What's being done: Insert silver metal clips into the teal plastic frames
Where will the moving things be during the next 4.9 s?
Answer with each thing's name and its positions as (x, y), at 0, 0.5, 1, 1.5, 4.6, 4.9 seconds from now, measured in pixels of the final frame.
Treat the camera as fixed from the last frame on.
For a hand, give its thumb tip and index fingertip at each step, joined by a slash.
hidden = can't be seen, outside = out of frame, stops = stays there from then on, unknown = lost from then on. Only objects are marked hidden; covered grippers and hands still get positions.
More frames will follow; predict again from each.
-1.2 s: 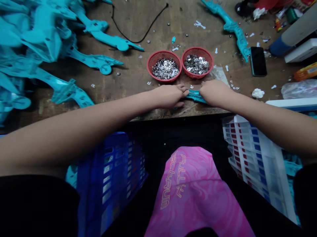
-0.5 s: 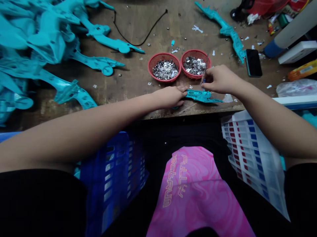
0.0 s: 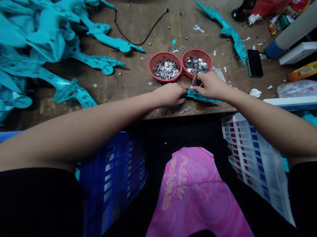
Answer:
teal bow-shaped plastic frame: (187, 96) (185, 97) (175, 105) (175, 104) (167, 98) (167, 98)
thin metal hand tool: (196, 76) (193, 84) (198, 76) (205, 82) hidden hidden
left hand: (182, 99)/(185, 98) (182, 99)/(184, 99) (180, 93)/(186, 97) (179, 91)/(183, 96) unknown
right hand: (194, 88)/(191, 86) (195, 91)/(192, 89) (195, 83)/(194, 80) (211, 88)/(208, 84) (202, 66)/(199, 67) unknown

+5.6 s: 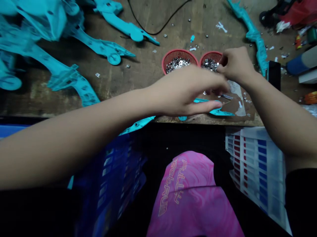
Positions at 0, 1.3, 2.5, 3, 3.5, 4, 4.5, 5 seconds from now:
teal bow-shaped plastic frame: (183, 115) (189, 102) (182, 103) outside (256, 33) stops
teal bow-shaped plastic frame: (74, 32) (74, 32) (74, 32) (74, 32) (79, 21) hidden (188, 19) (188, 97)
left hand: (219, 103)/(216, 104) (188, 114)/(199, 100) (187, 75)/(181, 72) (134, 64)/(129, 57) (125, 26)/(121, 18) (156, 16)/outside unknown
right hand: (222, 67)/(218, 65) (206, 95)/(201, 94) (198, 108)/(192, 97) (289, 18)/outside (263, 43)/(268, 38) (194, 37)/outside (204, 69)/(201, 61) unknown

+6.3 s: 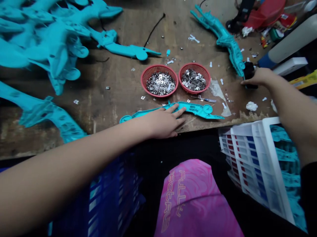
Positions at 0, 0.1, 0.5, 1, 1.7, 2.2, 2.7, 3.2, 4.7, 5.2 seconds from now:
teal bow-shaped plastic frame: (171, 108) (171, 107) (171, 107) (169, 109) (169, 109) (168, 113) stops
smartphone with mint-green back: (250, 74) (251, 74) (260, 72) (252, 81) stops
left hand: (174, 132)/(184, 120) (174, 132)/(184, 120) (174, 131)/(184, 119) (175, 131)/(187, 120) (177, 127)/(186, 117) (175, 96)/(176, 89) (165, 92)/(169, 89) (165, 88)/(160, 90) (187, 95)/(188, 79) (179, 98)/(185, 90)
right hand: (242, 78)/(255, 77) (242, 79)/(255, 77) (262, 72)/(268, 75) (250, 60)/(250, 59) (198, 72)/(193, 73) (194, 103)/(191, 102) (190, 105)/(188, 104) (193, 104)/(190, 106) (183, 88)/(174, 81) (184, 101)/(175, 81)

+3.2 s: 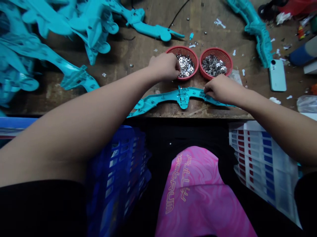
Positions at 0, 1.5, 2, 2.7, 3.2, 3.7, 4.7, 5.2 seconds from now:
left hand: (184, 71)/(178, 74) (207, 78)/(209, 63) (198, 81)/(204, 75) (190, 103)/(195, 94) (189, 100)/(193, 95) (189, 100)/(193, 94) (189, 101)/(194, 93) (189, 99)/(191, 94)
right hand: (209, 92)/(205, 95) (204, 70)/(195, 63) (202, 85)/(195, 64) (203, 94)/(198, 95) (207, 96)/(200, 100) (205, 97)/(201, 99) (202, 97)/(200, 100) (211, 84)/(218, 82)

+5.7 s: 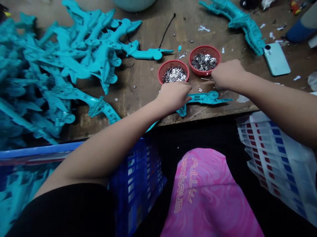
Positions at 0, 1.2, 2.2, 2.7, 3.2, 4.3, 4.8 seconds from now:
teal bow-shaped plastic frame: (181, 105) (192, 100) (185, 106) (184, 106) hidden (185, 106) (185, 107)
thin metal hand tool: (210, 80) hidden (199, 90) (196, 86) (201, 78) stops
left hand: (188, 97)/(189, 91) (193, 111)/(194, 94) (188, 102)/(191, 85) (188, 104)/(187, 96) unknown
right hand: (200, 89)/(214, 83) (198, 97)/(203, 96) (204, 90)/(205, 87) (204, 84)/(201, 84) (198, 92)/(197, 90) (199, 90)/(196, 89) (197, 91)/(194, 89)

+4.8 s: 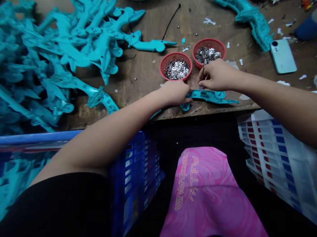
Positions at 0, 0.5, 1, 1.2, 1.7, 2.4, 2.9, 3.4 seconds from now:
teal bow-shaped plastic frame: (185, 101) (184, 102) (184, 98) (197, 52) (221, 29) (246, 4) outside outside
left hand: (189, 100)/(188, 94) (189, 100)/(189, 93) (184, 68)/(182, 73) (194, 70)/(185, 80) (191, 82)/(185, 88) (190, 89)/(185, 95) (195, 91)/(189, 98) (200, 97)/(199, 102)
right hand: (199, 85)/(195, 84) (199, 83)/(199, 81) (199, 98)/(197, 92) (217, 59)/(218, 54) unknown

